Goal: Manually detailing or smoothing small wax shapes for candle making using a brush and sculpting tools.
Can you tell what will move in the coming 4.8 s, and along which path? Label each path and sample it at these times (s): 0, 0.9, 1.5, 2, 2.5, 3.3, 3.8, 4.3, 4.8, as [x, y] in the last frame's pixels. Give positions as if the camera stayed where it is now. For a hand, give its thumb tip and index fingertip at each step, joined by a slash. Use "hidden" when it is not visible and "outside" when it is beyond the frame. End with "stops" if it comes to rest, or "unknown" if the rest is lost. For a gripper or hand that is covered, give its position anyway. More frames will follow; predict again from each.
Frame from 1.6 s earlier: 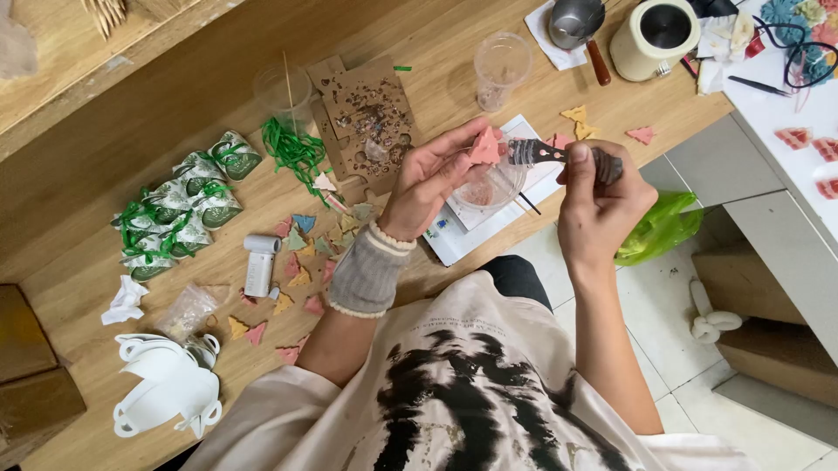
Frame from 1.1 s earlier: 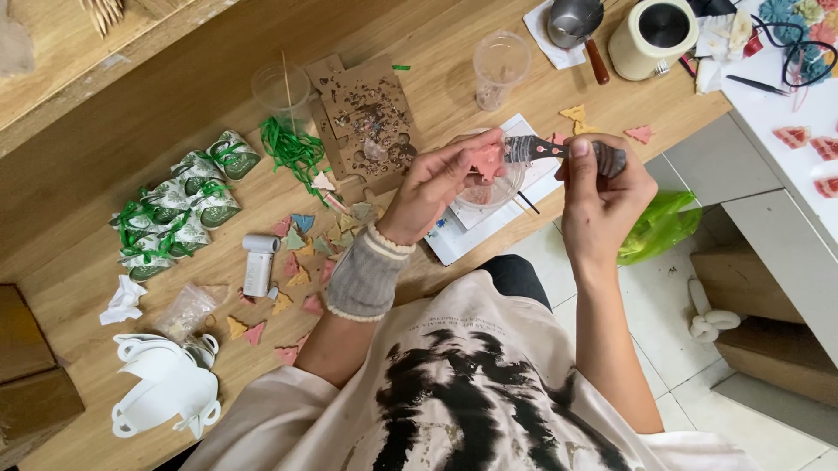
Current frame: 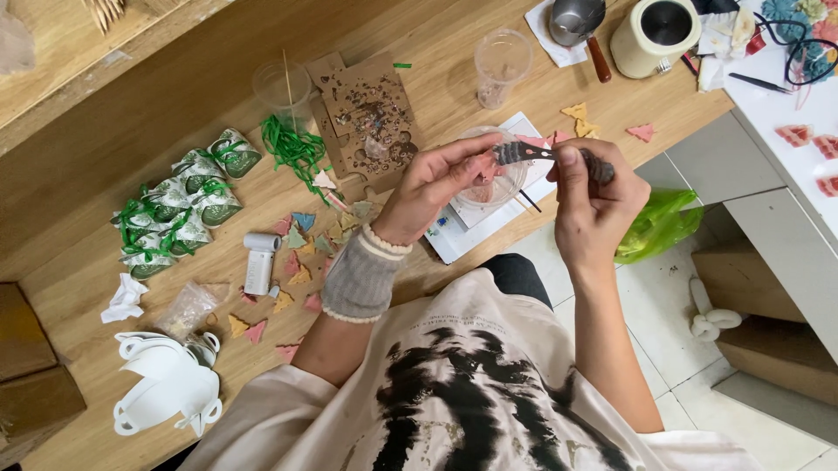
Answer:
metal scraper tool: [547, 154] [563, 153] [553, 169] [553, 167] [558, 161] [550, 193] [593, 153] [573, 177] [570, 188]
left hand: [477, 166]/[497, 138] [472, 157]/[482, 120] [493, 184]/[488, 125] [490, 181]/[481, 123] [493, 185]/[485, 122] [491, 186]/[480, 123] [488, 188]/[480, 129] [491, 189]/[487, 136] [492, 185]/[486, 134]
right hand: [567, 145]/[561, 148] [585, 140]/[576, 147] [572, 151]/[564, 154] [567, 145]/[566, 150] [569, 143]/[570, 144] [573, 210]/[563, 194] [604, 178]/[596, 164] [570, 176]/[570, 181] [532, 202]/[540, 213]

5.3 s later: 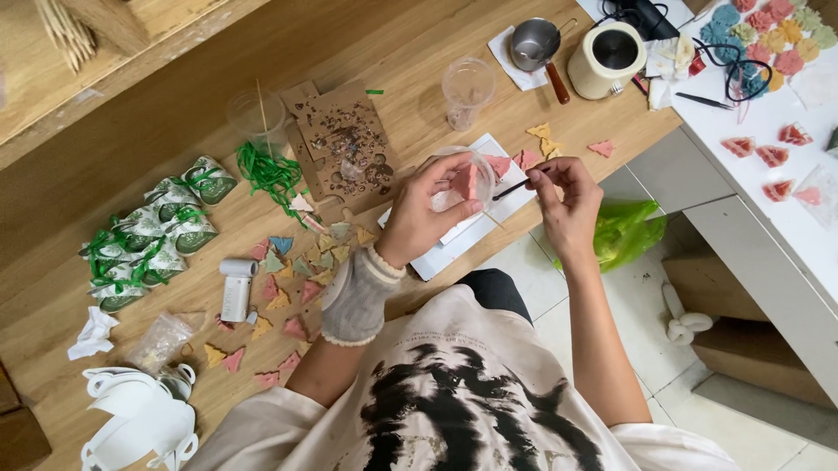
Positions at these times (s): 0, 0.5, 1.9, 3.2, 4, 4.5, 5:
pink wax tree shape: [466, 182] [466, 187] [452, 174] [456, 170] [460, 189] [446, 167] [454, 165]
thin black brush: [521, 183] [563, 185] [553, 185] [552, 180] [523, 184] stops
left hand: [479, 206]/[468, 154] [485, 214]/[475, 145] [466, 206]/[463, 137] [443, 170]/[461, 142] [466, 204]/[464, 143] [425, 154]/[460, 136] [434, 159]/[465, 141]
right hand: [535, 175]/[541, 171] [591, 179]/[585, 174] [564, 179]/[555, 179] [566, 176]/[551, 174] [544, 177]/[536, 170] [554, 178]/[546, 171] [553, 180]/[545, 178]

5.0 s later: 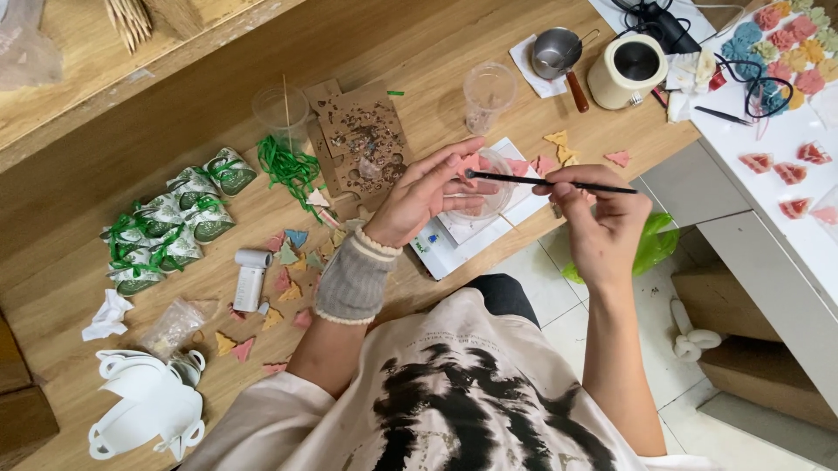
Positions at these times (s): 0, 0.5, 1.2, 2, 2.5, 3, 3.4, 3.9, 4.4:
pink wax tree shape: [469, 165] [473, 176] [471, 171] [463, 159] [464, 160] [457, 158] [456, 152] [467, 156] [460, 150]
thin black brush: [550, 182] [572, 173] [587, 179] [563, 189] [554, 186] [544, 197] [521, 201] [532, 200] [535, 212]
left hand: [450, 157]/[481, 141] [473, 196]/[481, 142] [467, 177]/[479, 142] [464, 172]/[470, 138] [463, 170]/[470, 138] [434, 140]/[462, 141] [437, 137]/[456, 152] [444, 138]/[472, 146] [437, 135]/[467, 137]
right hand: [569, 182]/[560, 180] [584, 174]/[573, 172] [593, 181]/[581, 177] [566, 188]/[560, 185] [556, 186]/[547, 180] [551, 203]/[541, 197] [531, 215]/[520, 204] [537, 216]/[526, 209] [538, 231]/[526, 225]

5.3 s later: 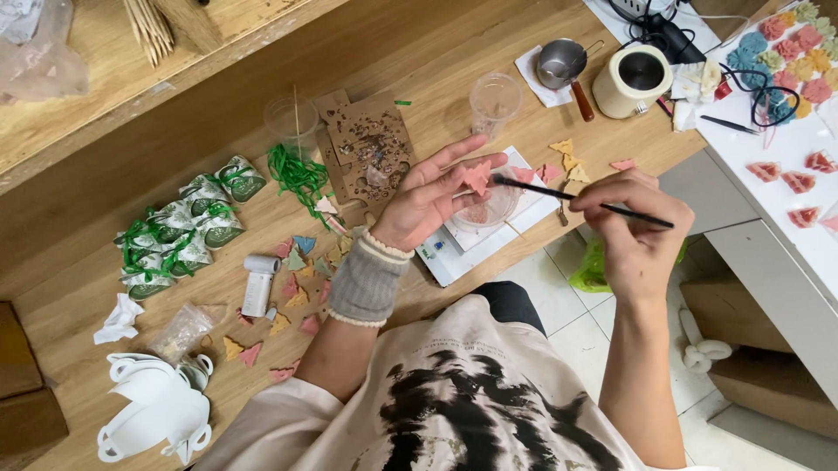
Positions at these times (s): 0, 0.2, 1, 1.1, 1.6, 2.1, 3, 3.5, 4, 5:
pink wax tree shape: [477, 178] [476, 180] [469, 193] [471, 194] [480, 200] [483, 200] [469, 183] [455, 156] [454, 162] hidden
thin black brush: [581, 201] [570, 203] [568, 194] [576, 188] [564, 182] [565, 189] [574, 196] [525, 210] [542, 203] [561, 190]
left hand: [460, 169]/[485, 138] [458, 164]/[488, 147] [486, 216]/[485, 150] [488, 218]/[487, 147] [499, 227]/[485, 133] [503, 227]/[484, 132] [462, 165]/[472, 132] [425, 137]/[463, 137] [428, 137]/[467, 137] [478, 172]/[495, 159]
right hand: [592, 216]/[578, 210] [581, 215]/[563, 203] [575, 207]/[559, 194] [589, 197]/[576, 187] [570, 179]/[563, 179] [580, 186]/[567, 180] [577, 197]/[565, 195] [540, 219]/[527, 209] [561, 208]/[547, 201] [586, 193]/[569, 185]

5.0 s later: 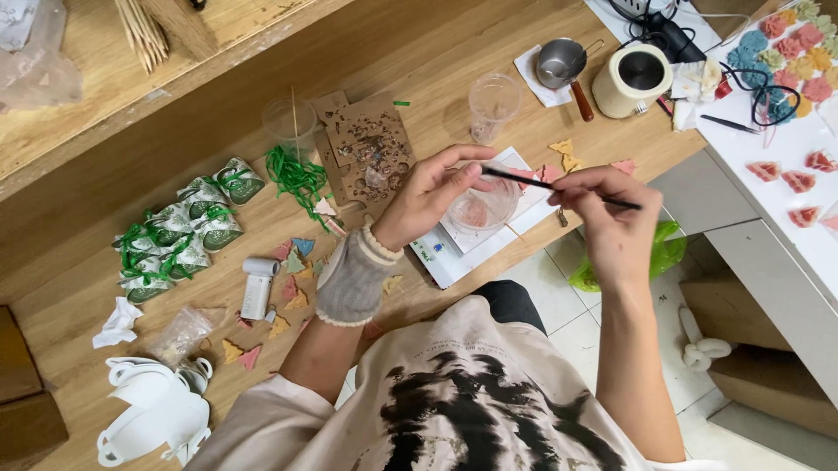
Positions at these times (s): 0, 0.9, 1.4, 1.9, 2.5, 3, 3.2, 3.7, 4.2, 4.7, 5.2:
pink wax tree shape: hidden [469, 186] [449, 203] [449, 198] [446, 193] [447, 191] [440, 179] [443, 175] [438, 189] [438, 170] [447, 170]
thin black brush: [560, 188] [572, 199] [562, 199] [564, 198] [553, 204] [540, 201] [535, 209] [555, 198] [558, 200] [536, 219] [521, 212]
left hand: [475, 170]/[493, 157] [470, 179]/[479, 151] [461, 172]/[482, 170] [447, 168]/[478, 164] [451, 164]/[462, 142] [454, 163]/[467, 142] [442, 154]/[458, 133] [441, 154]/[461, 135] [446, 160]/[462, 142] [419, 142]/[453, 154] [428, 144]/[458, 148]
right hand: [585, 190]/[568, 183] [585, 196]/[571, 194] [572, 199]/[564, 195] [572, 201]/[564, 197] [564, 206]/[557, 197] [550, 209]/[539, 204] [547, 212]/[534, 207] [567, 210]/[557, 199] [570, 214]/[558, 201] [545, 227]/[532, 221] [535, 222]/[521, 215]

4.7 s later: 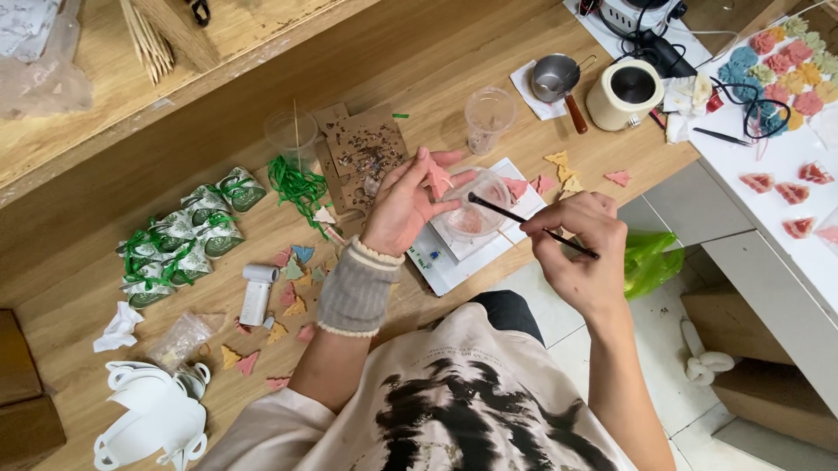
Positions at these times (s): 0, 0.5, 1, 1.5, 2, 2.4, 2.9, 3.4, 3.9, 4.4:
pink wax tree shape: [437, 178] [446, 178] [461, 185] [427, 178] [513, 232] [583, 250] [651, 181] hidden hidden hidden
thin black brush: [533, 226] [519, 219] [545, 196] [562, 189] [555, 196] [613, 221] [668, 173] [601, 161] [593, 170] [592, 171]
left hand: [419, 150]/[452, 162] [428, 153]/[457, 156] [441, 158]/[472, 170] [398, 151]/[442, 154] [484, 186]/[548, 203] [547, 210]/[578, 243] [565, 215]/[587, 220] [556, 251]/[570, 244] [588, 240]/[604, 235] [581, 237]/[599, 232]
right hand: [543, 234]/[529, 229] [532, 230]/[519, 222] [562, 201]/[543, 200] [592, 210]/[572, 204] [527, 247]/[547, 200] [575, 275]/[603, 229] [641, 191]/[656, 173] [591, 193]/[597, 175] [585, 194]/[587, 177] [588, 203]/[587, 178]

